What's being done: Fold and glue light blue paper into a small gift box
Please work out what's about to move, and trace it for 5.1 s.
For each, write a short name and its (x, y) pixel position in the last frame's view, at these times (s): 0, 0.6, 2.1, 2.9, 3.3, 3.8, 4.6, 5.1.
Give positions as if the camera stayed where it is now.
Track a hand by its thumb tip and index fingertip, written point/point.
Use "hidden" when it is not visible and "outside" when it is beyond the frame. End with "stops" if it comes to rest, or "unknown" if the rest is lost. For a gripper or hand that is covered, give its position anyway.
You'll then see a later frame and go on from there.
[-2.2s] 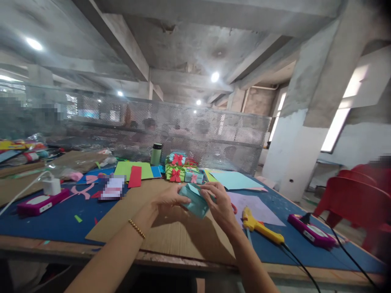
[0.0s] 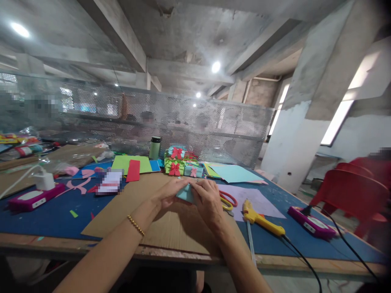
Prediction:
light blue paper box: (186, 193) (189, 190) (192, 192) (190, 188) (189, 187) (184, 176) (186, 176) (182, 176)
left hand: (192, 178)/(196, 185) (189, 176)/(191, 180) (191, 180)/(193, 182) (189, 177)/(190, 179) (187, 175)/(190, 178) (177, 165)/(180, 167) (178, 165)/(182, 167) (175, 167)/(178, 167)
right hand: (196, 188)/(188, 183) (206, 190)/(198, 183) (208, 177)/(202, 175) (206, 179)/(201, 175) (202, 178)/(197, 173) (203, 179)/(206, 165) (183, 182)/(202, 164) (229, 196)/(226, 187)

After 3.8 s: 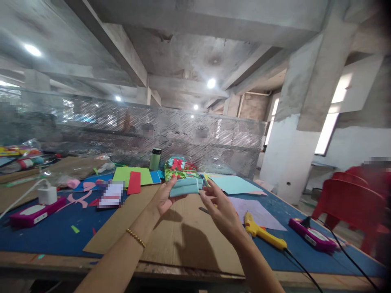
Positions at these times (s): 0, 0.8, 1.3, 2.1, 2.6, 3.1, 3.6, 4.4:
yellow glue gun: (261, 233) (261, 233) (261, 233) (256, 210) stops
left hand: (178, 177)/(181, 178) (179, 177)/(183, 179) (176, 178)/(179, 178) (180, 180)/(182, 182) (177, 177)/(181, 179) (176, 177)/(180, 178) (174, 178)/(177, 178) (172, 173)/(178, 178)
right hand: (204, 191)/(205, 177) (185, 193)/(202, 176) (229, 207)/(225, 198) (260, 207)/(260, 210) (194, 189)/(191, 183) (191, 192)/(191, 181) (193, 193)/(193, 179) (192, 194)/(191, 188)

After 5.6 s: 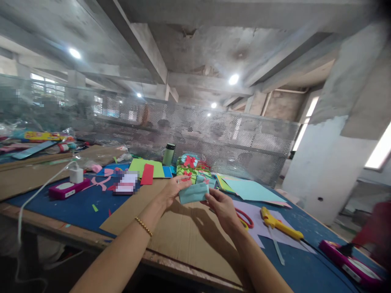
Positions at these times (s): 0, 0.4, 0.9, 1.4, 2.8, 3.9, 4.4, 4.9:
left hand: (194, 182)/(191, 178) (195, 188)/(191, 187) (195, 191)/(191, 187) (198, 193)/(195, 190) (193, 185)/(192, 185) (196, 195)/(198, 181) (196, 192)/(197, 184) (193, 193)/(194, 186)
right hand: (205, 194)/(201, 189) (204, 194)/(200, 189) (206, 193)/(200, 190) (203, 193)/(199, 195) (236, 199)/(232, 200) (202, 202)/(204, 185) (203, 202)/(205, 187) (218, 188)/(217, 184)

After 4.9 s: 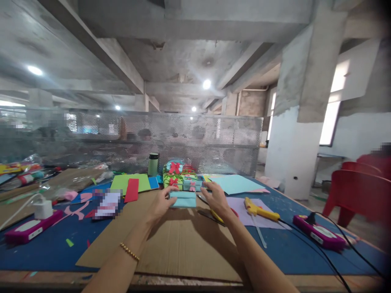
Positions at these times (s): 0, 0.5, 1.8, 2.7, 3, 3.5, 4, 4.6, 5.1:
light blue paper box: (183, 199) (183, 201) (177, 186) stops
left hand: (178, 199)/(179, 191) (179, 201)/(173, 180) (170, 179)/(168, 176) (153, 193)/(151, 189) (149, 195)/(145, 188) (143, 198)/(140, 193) (144, 199)/(140, 194) (142, 199)/(142, 202) (141, 199)/(143, 202)
right hand: (202, 188)/(201, 184) (198, 193)/(197, 195) (202, 191)/(201, 188) (197, 195)/(201, 201) (198, 196)/(203, 203) (198, 198)/(204, 207) (197, 200)/(204, 208) (198, 203)/(205, 211) (198, 205)/(204, 214)

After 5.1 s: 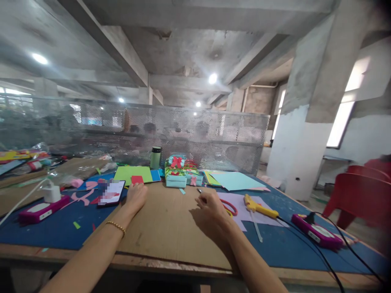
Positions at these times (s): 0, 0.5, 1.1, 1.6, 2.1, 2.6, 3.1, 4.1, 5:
red paper strip: (137, 181) (155, 181) (156, 186) stops
lime green paper sheet: (133, 173) (133, 173) (135, 166) (136, 161) (148, 160) (163, 220) (168, 227) (172, 218) (172, 219)
left hand: (143, 191)/(144, 194) (156, 192)/(155, 195) unknown
right hand: (198, 199)/(203, 207) (196, 198)/(202, 207) (195, 201)/(200, 208) (194, 201)/(199, 208) (196, 198)/(201, 206) (198, 244)/(193, 229) (199, 257)/(187, 255) (195, 214)/(197, 215) (197, 213)/(197, 206)

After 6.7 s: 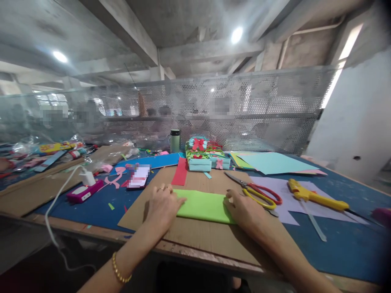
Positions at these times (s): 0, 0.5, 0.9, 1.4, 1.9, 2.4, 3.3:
lime green paper sheet: (203, 206) (204, 206) (205, 205) (200, 206) (202, 204) (200, 207) (205, 219)
left hand: (184, 198)/(176, 201) (183, 214)/(195, 208) (192, 217)/(196, 209) (207, 234)/(202, 212) (207, 239)/(203, 213) (208, 248)/(202, 211) (195, 237)/(199, 235)
right hand: (230, 201)/(229, 200) (229, 202)/(228, 200) (229, 201)/(229, 202) (230, 202)/(229, 203) (203, 224)/(199, 219) (233, 240)/(225, 224) (220, 266)/(220, 273)

